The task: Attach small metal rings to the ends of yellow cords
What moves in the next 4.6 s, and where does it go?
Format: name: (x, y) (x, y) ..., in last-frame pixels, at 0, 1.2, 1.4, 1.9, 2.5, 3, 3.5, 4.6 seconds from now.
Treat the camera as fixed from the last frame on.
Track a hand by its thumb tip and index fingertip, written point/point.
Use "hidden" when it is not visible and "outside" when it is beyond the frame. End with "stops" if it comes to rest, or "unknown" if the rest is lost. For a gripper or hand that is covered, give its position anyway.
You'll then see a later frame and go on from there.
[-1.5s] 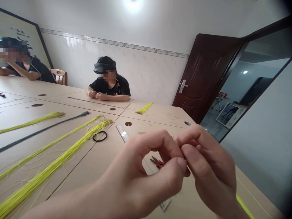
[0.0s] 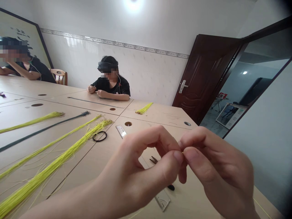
left hand: (184, 152)/(181, 171) (188, 167)/(184, 179) (187, 164)/(183, 178) (189, 161)/(185, 176) (181, 155)/(181, 170) (178, 152)/(183, 168) (179, 156)/(180, 168) (179, 152)/(174, 169)
right hand: (181, 147)/(180, 157) (178, 151)/(188, 170) (179, 150)/(187, 170) (184, 157)/(191, 172) (189, 152)/(188, 169) (189, 149)/(187, 170) (189, 158)/(182, 181) (172, 162)/(188, 195)

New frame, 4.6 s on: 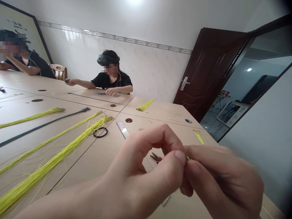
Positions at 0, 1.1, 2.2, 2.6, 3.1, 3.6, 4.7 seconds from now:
single yellow cord with metal end fitting: (188, 159) (188, 153) (158, 183) (155, 187) (155, 190) (153, 194) (153, 194)
left hand: (185, 150)/(179, 167) (185, 143)/(179, 161) (151, 158)/(148, 162) (150, 158)/(147, 162) (151, 154)/(150, 159) (153, 156)/(151, 161) (152, 157)/(152, 161)
right hand: (177, 160)/(193, 194) (180, 156)/(188, 180) (152, 161)/(153, 168) (152, 160)/(155, 168) (155, 155)/(154, 161) (153, 153)/(158, 163) (154, 156)/(154, 158)

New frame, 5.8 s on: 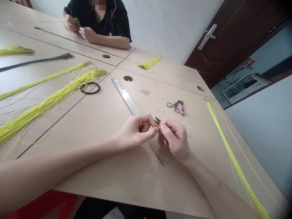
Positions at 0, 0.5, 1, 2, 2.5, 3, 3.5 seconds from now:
single yellow cord with metal end fitting: (155, 155) (158, 124) (157, 125) (159, 132) (159, 131) (159, 133) (173, 121)
left hand: (160, 128)/(155, 132) (158, 122)/(153, 129) (156, 124)/(151, 130) (157, 132)/(153, 135) (157, 132)/(153, 137) (157, 134)/(152, 138) (156, 136)/(153, 142)
right hand: (161, 124)/(164, 136) (162, 126)/(162, 125) (160, 123)/(160, 129) (161, 129)/(164, 136) (160, 129)/(164, 137) (159, 131)/(164, 137) (201, 99)/(198, 106)

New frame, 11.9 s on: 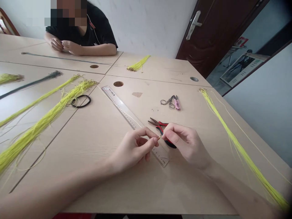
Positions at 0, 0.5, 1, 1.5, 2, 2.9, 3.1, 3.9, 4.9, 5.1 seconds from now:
left hand: (158, 138)/(156, 145) (158, 139)/(155, 145) (157, 139)/(155, 145) (159, 140)/(156, 148) (159, 138)/(153, 147) (159, 142)/(155, 148) (159, 140)/(154, 148) (159, 142)/(154, 149) (159, 144)/(156, 151) (158, 145)/(156, 151)
right hand: (166, 130)/(167, 141) (163, 134)/(159, 135) (163, 135)/(159, 135) (162, 136)/(161, 135) (163, 135)/(164, 138) (160, 138)/(160, 143) (160, 139)/(161, 143) (161, 141)/(165, 146) stops

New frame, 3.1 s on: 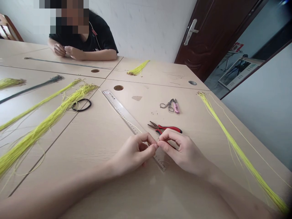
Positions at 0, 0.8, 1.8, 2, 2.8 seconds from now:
right hand: (160, 142)/(161, 147) (161, 145)/(164, 150) stops

